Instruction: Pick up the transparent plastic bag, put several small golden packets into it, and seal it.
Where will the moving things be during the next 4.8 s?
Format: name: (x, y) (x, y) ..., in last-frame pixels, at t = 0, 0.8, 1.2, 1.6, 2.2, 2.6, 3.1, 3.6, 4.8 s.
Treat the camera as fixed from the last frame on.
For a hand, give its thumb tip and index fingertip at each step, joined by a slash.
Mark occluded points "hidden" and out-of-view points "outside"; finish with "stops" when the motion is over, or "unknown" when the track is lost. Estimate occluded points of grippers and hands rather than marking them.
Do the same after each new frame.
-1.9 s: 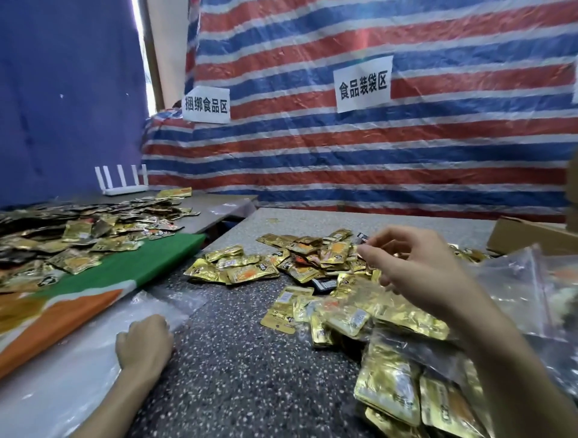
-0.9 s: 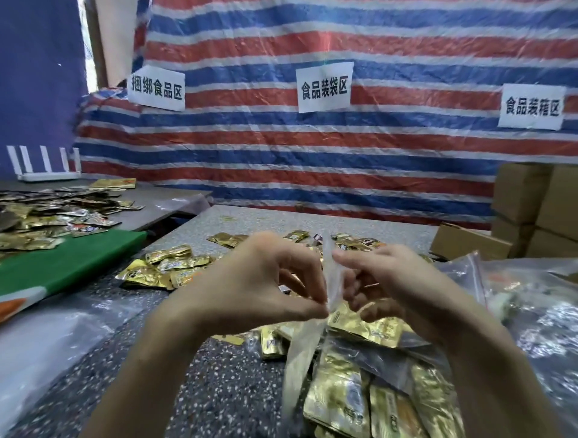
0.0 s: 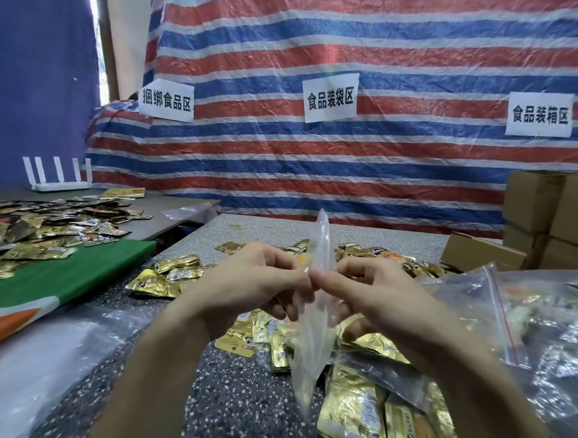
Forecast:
transparent zip bag: (314, 316) (281, 356) (298, 348) (302, 330) (303, 336) (300, 346) (291, 334) (289, 338) (305, 337)
banded bundle of golden packets: (265, 285) (265, 285) (265, 285) (265, 285) (266, 256) (277, 213) (271, 229) (285, 332) hidden
left hand: (325, 290)/(315, 302) (290, 304)/(284, 316) (297, 262)/(288, 288) (267, 304)/(257, 278) (258, 234)/(265, 238) (251, 186)/(270, 192) (252, 202)/(266, 214) (292, 282)/(286, 292) (306, 261)/(302, 261)
right hand: (308, 271)/(312, 292) (359, 324)/(293, 296) (337, 317)/(331, 316) (337, 312)/(329, 312) (334, 310)/(325, 307) (323, 308)/(319, 305) (328, 290)/(325, 289) (333, 295)/(333, 278) (333, 329)/(319, 299)

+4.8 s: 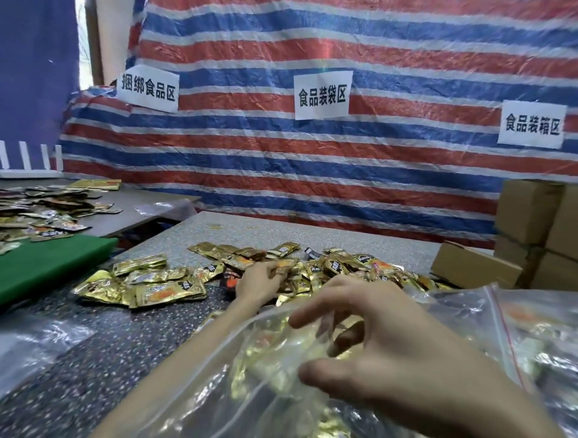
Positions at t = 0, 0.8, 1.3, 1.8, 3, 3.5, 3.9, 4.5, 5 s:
transparent zip bag: (253, 384) (233, 412) (215, 426) (206, 430) (236, 398) (229, 392) (230, 389) (226, 395) (236, 399)
banded bundle of golden packets: hidden outside outside outside (192, 412) (198, 392) (199, 389) (195, 391) (203, 390)
banded bundle of golden packets: (280, 270) (189, 218) (206, 265) (208, 253) outside outside outside outside outside
left hand: (284, 267)/(280, 267) (125, 108)/(152, 125) (195, 166)/(196, 190) (198, 162)/(205, 182) (174, 316)/(200, 299) (169, 320)/(170, 313) (184, 311)/(199, 294) (290, 312)/(284, 319) (286, 318)/(282, 321)
right hand: (293, 372)/(277, 328) (281, 359)/(279, 308) (280, 371)/(290, 355) (284, 399)/(294, 388) (332, 322)/(322, 309) (312, 319)/(314, 304) (310, 312)/(325, 294) (301, 319)/(325, 305) (281, 311)/(289, 322)

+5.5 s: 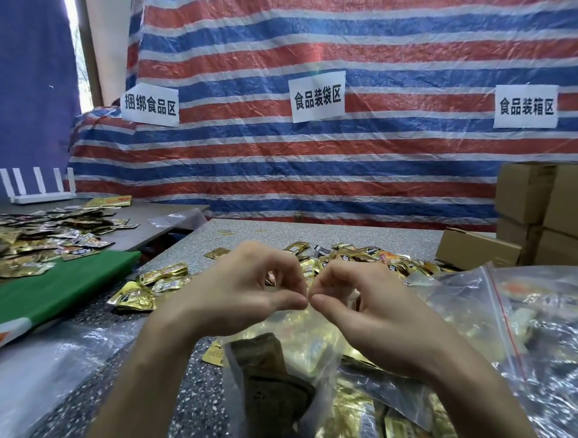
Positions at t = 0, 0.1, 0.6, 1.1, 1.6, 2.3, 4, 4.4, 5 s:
transparent zip bag: (282, 366) (282, 367) (284, 366) (290, 371) (295, 370) (299, 374) hidden (479, 294) hidden
banded bundle of golden packets: (256, 361) (256, 362) (259, 363) (264, 369) (271, 370) (281, 373) hidden hidden hidden
banded bundle of golden packets: (276, 402) (277, 404) (282, 404) (289, 408) (294, 408) (298, 412) hidden hidden hidden
left hand: (310, 304)/(306, 304) (307, 308)/(303, 305) (297, 307)/(293, 304) (303, 313)/(297, 315) (298, 313)/(292, 314) (291, 315)/(279, 313) unknown
right hand: (307, 297)/(312, 301) (308, 296)/(314, 304) (309, 298)/(312, 299) (314, 306)/(312, 300) (310, 302)/(312, 301) (303, 317)/(297, 298) (413, 220)/(419, 266) (347, 251)/(359, 289) (305, 282)/(315, 309)

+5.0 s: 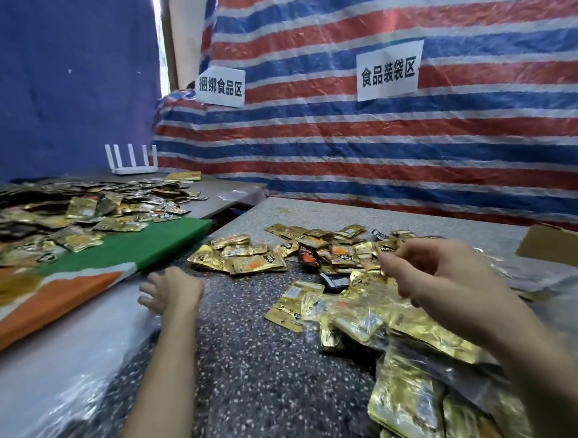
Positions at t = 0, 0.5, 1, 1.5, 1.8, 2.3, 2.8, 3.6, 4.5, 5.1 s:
transparent zip bag: (117, 330) (159, 293) (279, 263) (375, 310) (383, 275) (369, 299) (349, 297) (350, 312) (372, 297) (367, 303)
bundle of golden packets with orange picture: (341, 255) (341, 255) (341, 255) (341, 255) (341, 255) (341, 255) (341, 255) (341, 255) (341, 255) (318, 245)
left hand: (193, 284)/(177, 283) (173, 280)/(174, 275) (301, 225)/(306, 215) (389, 289)/(390, 275) (371, 199)/(377, 253) (408, 279)/(379, 285) (330, 263)/(314, 257) (339, 270)/(324, 256) (346, 270)/(350, 259) (296, 218)/(302, 228)
right hand: (380, 253)/(384, 281) (379, 254)/(375, 271) (405, 219)/(389, 263) (395, 257)/(389, 276) (383, 266)/(387, 277) (374, 244)/(379, 284) (389, 263)/(396, 277) (417, 301)/(412, 300) (411, 297)/(401, 300) (419, 301)/(399, 303)

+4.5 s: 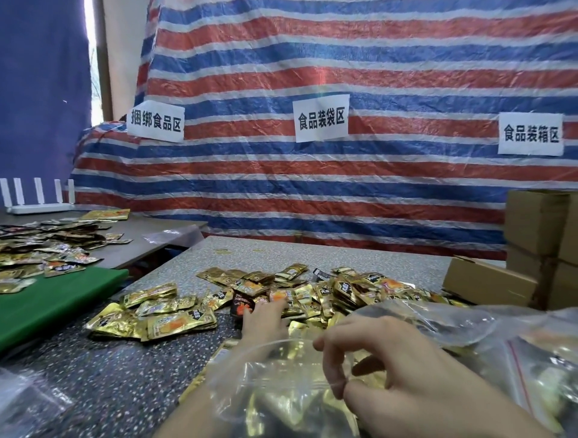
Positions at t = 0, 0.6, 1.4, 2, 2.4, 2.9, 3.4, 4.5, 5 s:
transparent zip bag: (284, 393) (274, 408) (263, 428) (266, 432) (266, 417) (276, 431) (289, 402) (293, 415) (290, 418)
bundle of golden packets with orange picture: (284, 302) (249, 297) (257, 273) (276, 325) outside hidden hidden hidden hidden
left hand: (285, 321)/(288, 307) (220, 267)/(228, 280) (194, 213)/(216, 229) (248, 250)/(256, 273) (280, 319)/(264, 350) (259, 313)/(262, 309) (269, 335)/(277, 312) (260, 301)/(262, 300) unknown
right hand: (336, 379)/(323, 390) (343, 393)/(321, 394) (329, 386)/(314, 397) (323, 360)/(306, 376) (327, 356)/(310, 372) (328, 385)/(316, 403) (347, 394)/(313, 382) (352, 376)/(324, 384) (351, 378)/(331, 389)

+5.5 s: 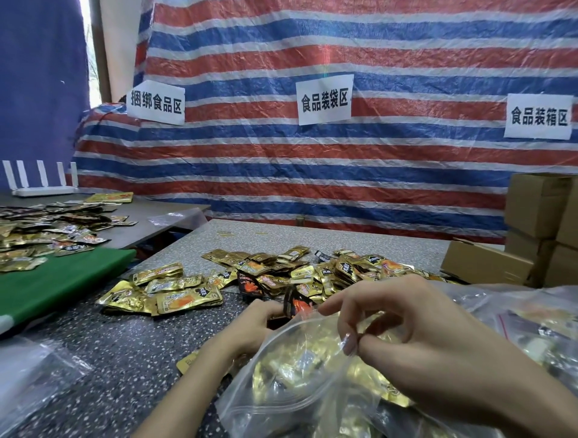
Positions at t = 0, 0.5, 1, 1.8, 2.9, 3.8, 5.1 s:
transparent zip bag: (298, 379) (293, 372) (284, 382) (282, 373) (284, 364) (280, 382) (278, 374)
bundle of golden packets with orange picture: hidden (269, 427) (261, 426) (249, 411) (245, 396) (238, 403) (239, 399)
bundle of golden packets with black logo: (262, 339) (267, 259) (276, 250) (290, 394) (285, 379) (279, 393) (286, 389)
left hand: (285, 325)/(289, 316) (252, 238)/(261, 234) (254, 200)/(273, 205) (284, 324)/(275, 316) (233, 297)/(221, 306) (329, 308)/(321, 307) (300, 299)/(285, 306)
right hand: (353, 337)/(334, 348) (357, 330)/(330, 331) (345, 319)/(327, 325) (352, 309)/(330, 309) (358, 294)/(359, 281) (321, 298)/(329, 307) (317, 302)/(318, 301)

